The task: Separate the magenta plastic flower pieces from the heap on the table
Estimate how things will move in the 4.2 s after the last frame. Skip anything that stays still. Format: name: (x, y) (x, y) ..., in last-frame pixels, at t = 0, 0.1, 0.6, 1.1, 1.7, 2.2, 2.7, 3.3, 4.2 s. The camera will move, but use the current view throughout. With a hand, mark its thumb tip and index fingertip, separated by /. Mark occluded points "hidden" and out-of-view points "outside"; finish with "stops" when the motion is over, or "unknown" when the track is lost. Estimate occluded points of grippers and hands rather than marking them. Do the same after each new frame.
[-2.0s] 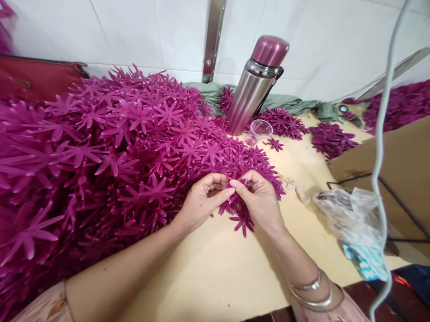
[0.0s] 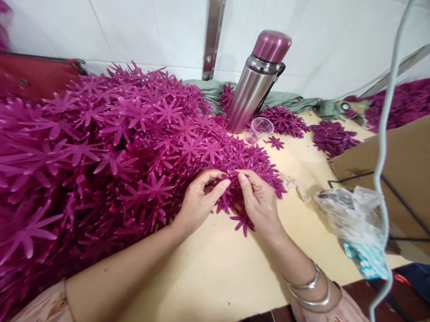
stack of magenta plastic flower pieces: (232, 175) (233, 175) (218, 173) (232, 176) (232, 179) (233, 178) (221, 178) (220, 172) (227, 176)
left hand: (227, 181)/(227, 178) (226, 180)/(226, 182) (222, 175)/(220, 177) (229, 183)/(227, 180) (232, 186)/(229, 182) (226, 181)/(226, 182) (224, 179)/(224, 181) (221, 172)/(216, 170) (229, 181)/(225, 176)
right hand: (240, 175)/(231, 176) (240, 175)/(231, 183) (247, 173)/(248, 157) (232, 181)/(231, 182) (234, 181)/(236, 192) (247, 172)/(241, 170) (260, 165)/(259, 173) (263, 163)/(256, 178) (233, 179)/(232, 175)

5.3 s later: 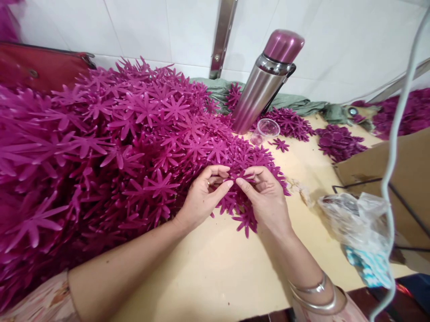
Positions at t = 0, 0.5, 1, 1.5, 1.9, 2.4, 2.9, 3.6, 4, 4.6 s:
stack of magenta plastic flower pieces: (234, 175) (235, 181) (227, 173) (242, 177) (241, 178) (235, 180) (222, 170) (231, 191) (231, 176) (234, 180)
left hand: (233, 182)/(230, 171) (234, 184)/(234, 183) (229, 176)/(225, 165) (233, 188)/(238, 173) (234, 185)/(235, 178) (230, 183)/(233, 183) (219, 175)/(219, 175) (231, 189)/(232, 187) (229, 179)/(228, 179) (233, 182)/(232, 183)
right hand: (236, 179)/(243, 175) (236, 179)/(241, 181) (268, 162)/(269, 162) (254, 169)/(259, 169) (241, 176)/(244, 174) (255, 171)/(253, 176) (263, 165)/(262, 160) (263, 167)/(258, 161) (233, 183)/(236, 172) (236, 180)/(236, 189)

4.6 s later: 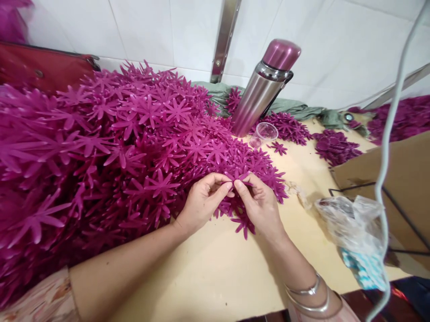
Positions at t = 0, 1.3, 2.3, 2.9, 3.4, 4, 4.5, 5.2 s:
stack of magenta plastic flower pieces: (233, 182) (235, 178) (231, 178) (233, 180) (236, 180) (222, 171) (212, 169) (229, 167)
left hand: (231, 183)/(231, 184) (230, 183)/(228, 174) (228, 182)/(225, 184) (231, 185)/(229, 184) (232, 187)/(229, 176) (223, 178)/(225, 178) (211, 169)/(212, 169) (219, 175)/(224, 170)
right hand: (235, 181)/(235, 190) (235, 181)/(242, 178) (258, 171)/(248, 184) (237, 180)/(238, 172) (234, 182)/(239, 188) (223, 169)/(232, 179) (243, 162)/(243, 176) (238, 163)/(241, 159)

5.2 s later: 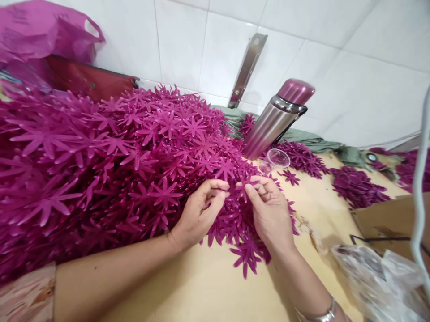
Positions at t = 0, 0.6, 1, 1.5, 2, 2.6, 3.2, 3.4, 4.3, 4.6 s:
stack of magenta plastic flower pieces: (236, 187) (232, 194) (234, 195) (222, 186) (216, 185) (226, 193) (232, 198) (235, 195) (235, 192) (240, 190)
left hand: (224, 194)/(230, 189) (229, 195)/(229, 200) (232, 199)/(232, 199) (224, 189)/(220, 192) (205, 173)/(224, 184) (230, 192)/(229, 198) (235, 209)/(228, 204) (234, 204)/(228, 195) (227, 195)/(226, 188) (226, 192)/(227, 188)
right hand: (245, 185)/(249, 181) (236, 190)/(237, 186) (235, 191)/(237, 186) (257, 183)/(257, 182) (242, 187)/(247, 175) (249, 185)/(247, 190) (234, 198)/(235, 202) (247, 186)/(248, 186) (239, 190)/(239, 184) (241, 190)/(244, 197)

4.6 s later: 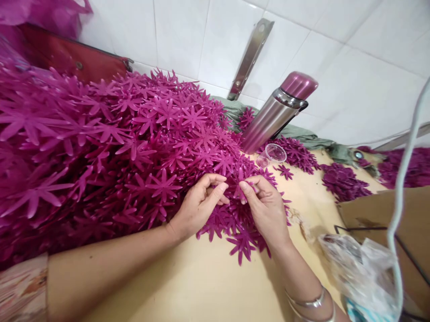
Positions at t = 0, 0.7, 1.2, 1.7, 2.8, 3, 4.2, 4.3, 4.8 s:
stack of magenta plastic flower pieces: (239, 183) (230, 190) hidden hidden hidden hidden hidden hidden hidden
left hand: (225, 185)/(226, 181) (226, 189)/(224, 188) (239, 209)/(247, 197) (242, 224)/(256, 220) (230, 193)/(236, 195) (232, 199)/(239, 205) (229, 191)/(223, 178) (230, 191)/(223, 178) (233, 193)/(228, 179)
right hand: (240, 183)/(242, 190) (253, 178)/(252, 193) (292, 173)/(292, 171) (289, 175)/(288, 172) (263, 153)/(261, 158) (262, 153)/(257, 160) (246, 188)/(236, 179) (248, 188)/(240, 178) (232, 199)/(227, 180)

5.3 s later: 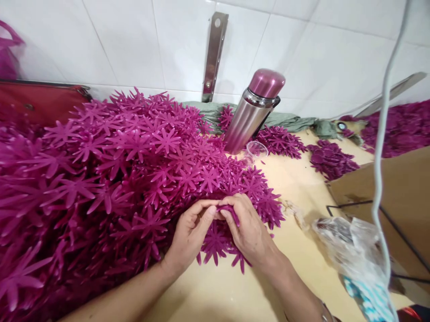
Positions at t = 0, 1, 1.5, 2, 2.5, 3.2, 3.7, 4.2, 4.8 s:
magenta plastic flower piece: (222, 208) (216, 202) (222, 206) (220, 205) (222, 206) (223, 207) (221, 208) (217, 204) (221, 207)
left hand: (216, 207)/(223, 204) (217, 207)/(212, 193) (213, 205)/(217, 197) (220, 209)/(215, 211) (225, 216)/(218, 208) (223, 211)/(221, 211) (219, 208)/(218, 210) (211, 203)/(208, 206) (220, 209)/(214, 195)
right hand: (224, 211)/(218, 207) (220, 216)/(217, 193) (227, 211)/(223, 208) (224, 213)/(227, 196) (228, 209)/(224, 206) (229, 212)/(224, 213) (228, 212)/(225, 216) (248, 195)/(249, 198) (250, 194)/(249, 190)

